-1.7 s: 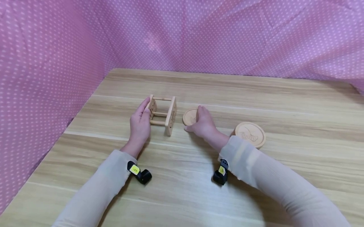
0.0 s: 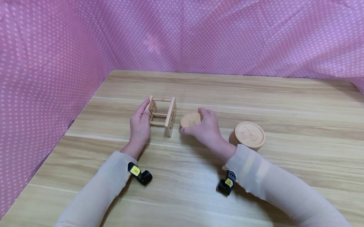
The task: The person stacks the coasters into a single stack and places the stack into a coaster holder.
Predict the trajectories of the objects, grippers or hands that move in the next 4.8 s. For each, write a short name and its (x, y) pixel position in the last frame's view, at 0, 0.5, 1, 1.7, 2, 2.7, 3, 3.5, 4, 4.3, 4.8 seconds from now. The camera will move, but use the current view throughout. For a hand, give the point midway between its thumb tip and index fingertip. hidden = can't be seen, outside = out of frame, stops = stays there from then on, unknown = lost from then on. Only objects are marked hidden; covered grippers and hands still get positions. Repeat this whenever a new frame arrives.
round wooden coaster: (192, 120) (193, 122) (199, 125) (220, 125) (235, 123) (250, 128) stops
right hand: (188, 119) (188, 122) (194, 124) (215, 124) (229, 122) (244, 126) (244, 128) (244, 129) (248, 125) (247, 126) (244, 128)

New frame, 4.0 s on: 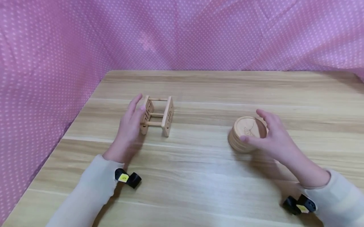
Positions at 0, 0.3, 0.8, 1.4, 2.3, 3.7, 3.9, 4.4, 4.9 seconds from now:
round wooden coaster: (249, 128) (249, 128) (248, 128) (247, 128) (246, 129) (236, 125) (234, 125) (236, 126) (238, 126)
stack of wooden coasters: (245, 138) (245, 138) (245, 138) (242, 136) (242, 135) (227, 129) (225, 128) (225, 126) (229, 126)
left hand: (142, 99) (184, 109) (220, 134) (236, 135) (239, 137) (222, 130) (219, 128) (218, 125) (222, 124)
right hand: (247, 123) (246, 124) (242, 126) (240, 127) (240, 129) (228, 126) (227, 125) (227, 127) (230, 128)

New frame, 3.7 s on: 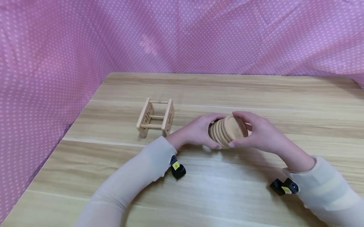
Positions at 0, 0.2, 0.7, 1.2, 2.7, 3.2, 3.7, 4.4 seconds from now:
round wooden coaster: (236, 128) (234, 128) (235, 129) (238, 129) (241, 128) (240, 128) (237, 126) (223, 115)
stack of wooden coasters: (227, 131) (224, 131) (225, 130) (228, 130) (231, 127) (230, 127) (226, 125) (210, 114)
left hand: (221, 132) (219, 130) (218, 127) (222, 127) (228, 128) (225, 128) (223, 126) (208, 117)
right hand: (228, 128) (227, 127) (227, 130) (230, 130) (227, 129) (226, 130) (223, 128) (208, 119)

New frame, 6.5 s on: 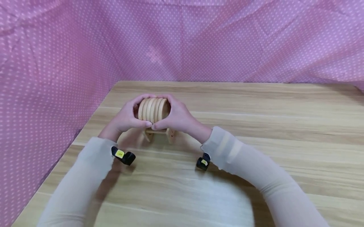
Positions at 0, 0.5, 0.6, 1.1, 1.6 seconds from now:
right hand: (153, 111) (155, 113) (156, 113) (157, 116) (157, 118)

